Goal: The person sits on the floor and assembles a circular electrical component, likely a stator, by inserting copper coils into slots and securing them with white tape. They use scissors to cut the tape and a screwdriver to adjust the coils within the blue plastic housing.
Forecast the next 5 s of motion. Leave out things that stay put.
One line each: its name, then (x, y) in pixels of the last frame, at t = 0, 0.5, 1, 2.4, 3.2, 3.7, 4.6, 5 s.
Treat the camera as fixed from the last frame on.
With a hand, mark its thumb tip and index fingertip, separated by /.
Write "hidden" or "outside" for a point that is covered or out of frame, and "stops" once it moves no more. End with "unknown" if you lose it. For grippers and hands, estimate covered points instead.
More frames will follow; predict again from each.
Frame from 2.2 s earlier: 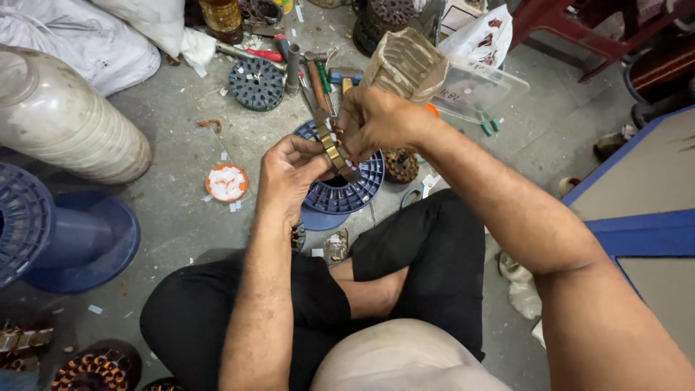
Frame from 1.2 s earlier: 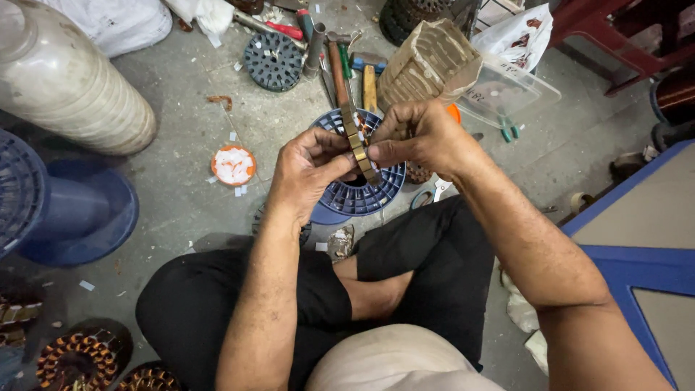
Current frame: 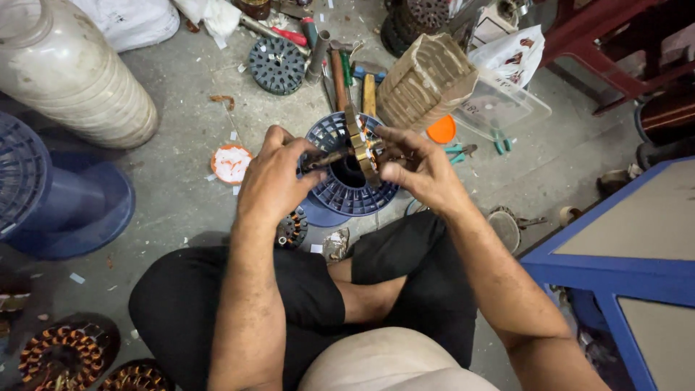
black copper-wound stator with shaft and white insulation: (361, 148) (386, 144) (378, 157) (313, 146) (175, 178) (168, 177) stops
grey copper-wound stator with shaft: (288, 227) (288, 227) (288, 227) (288, 227) (273, 238) (259, 240) (359, 166) (362, 171)
left hand: (322, 177)/(314, 152) (349, 156)/(337, 135) (350, 152)/(336, 127) (292, 132)/(291, 115) (159, 166)/(142, 164) (130, 142)/(97, 135) (352, 192)/(338, 145) (360, 183)/(346, 161)
right hand: (384, 172)/(379, 131) (413, 181)/(398, 143) (405, 202)/(392, 161) (422, 181)/(422, 163) (270, 256)/(268, 238) (278, 234)/(268, 223) (380, 154)/(372, 138) (377, 162)/(369, 146)

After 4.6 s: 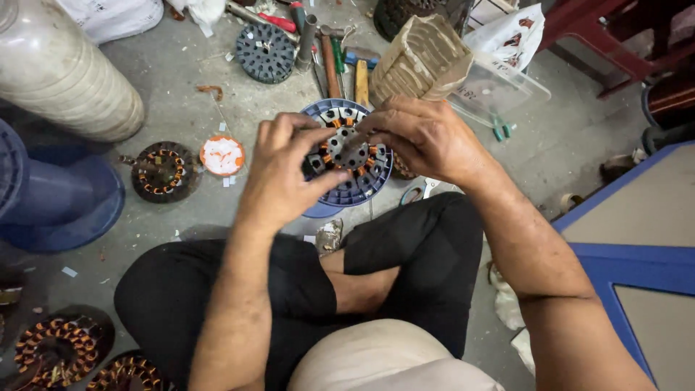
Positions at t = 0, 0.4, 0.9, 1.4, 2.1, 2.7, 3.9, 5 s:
small bent bundle of copper wire: (211, 90) (211, 90) (211, 90) (211, 90) (211, 90) (211, 90) (211, 90) (235, 103)
left hand: (346, 181)/(330, 133) (354, 172)/(340, 150) (348, 169)/(344, 161) (363, 140)/(353, 131) (445, 70)/(438, 49) (400, 131)/(397, 123) (373, 147)/(385, 150) (367, 161)/(379, 159)
right hand: (372, 141)/(363, 125) (369, 150)/(361, 134) (384, 133)/(384, 122) (441, 89)/(464, 38) (407, 100)/(404, 93) (489, 92)/(483, 94) (487, 74)/(485, 69) (245, 111)/(230, 102)

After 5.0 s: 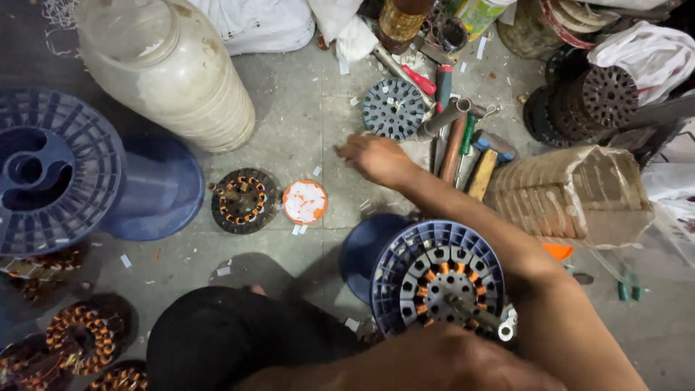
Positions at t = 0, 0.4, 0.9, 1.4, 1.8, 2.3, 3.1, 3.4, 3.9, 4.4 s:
grey copper-wound stator with shaft: (448, 294) (448, 294) (448, 294) (448, 294) (465, 309) (464, 316) (470, 331) (482, 303) (477, 342) (474, 332)
left hand: outside outside outside (559, 369)/(583, 332) (511, 317)/(520, 285) (513, 299)/(507, 266) (503, 267)/(489, 267) (489, 242)/(450, 242) (495, 334)/(494, 302) (491, 340)/(486, 309)
right hand: (348, 165)/(337, 150) (643, 214)/(656, 203) (514, 361)/(549, 321) (566, 343)/(570, 340) (682, 363)/(661, 337) outside (527, 383)/(543, 356) (544, 323)/(547, 294) (544, 330)/(537, 305) (489, 304)/(472, 290)

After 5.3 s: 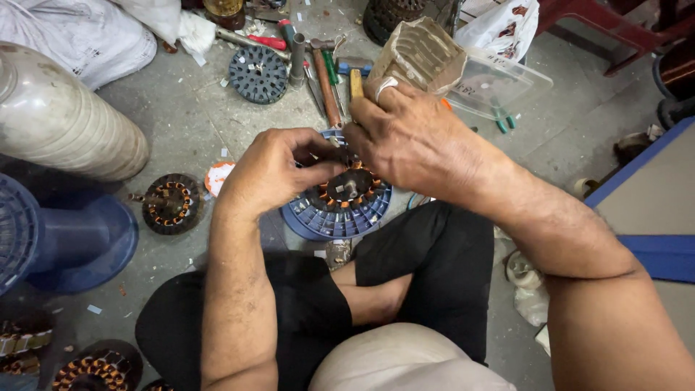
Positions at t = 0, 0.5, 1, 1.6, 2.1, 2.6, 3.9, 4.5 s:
left hand: (339, 170)/(333, 155) (338, 165)/(334, 151) (336, 164)/(332, 150) (327, 158)/(313, 145) (362, 230)/(364, 224) (365, 253)/(362, 244) (335, 216)/(343, 203) (327, 191)/(336, 178)
right hand: (369, 144)/(358, 125) (406, 204)/(377, 175) (395, 256)/(396, 245) (409, 297)/(409, 290) (407, 312)/(408, 298) (409, 236)/(407, 220) (404, 231)/(400, 217) (415, 230)/(416, 217)

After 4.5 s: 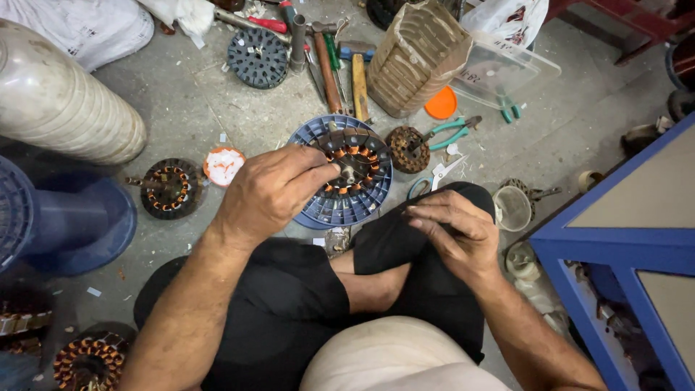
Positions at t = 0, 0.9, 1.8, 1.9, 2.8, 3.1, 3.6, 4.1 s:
left hand: (322, 181)/(331, 168) (325, 177)/(330, 165) (327, 170)/(337, 157) (327, 172)/(337, 157) (333, 172)/(320, 152) (326, 175)/(333, 161) stops
right hand: (413, 221)/(414, 209) (408, 228)/(409, 204) (368, 196)/(377, 167) (349, 187)/(359, 161) (346, 174)/(355, 165) (347, 174)/(355, 164) (349, 171)/(357, 163) (345, 179)/(350, 165)

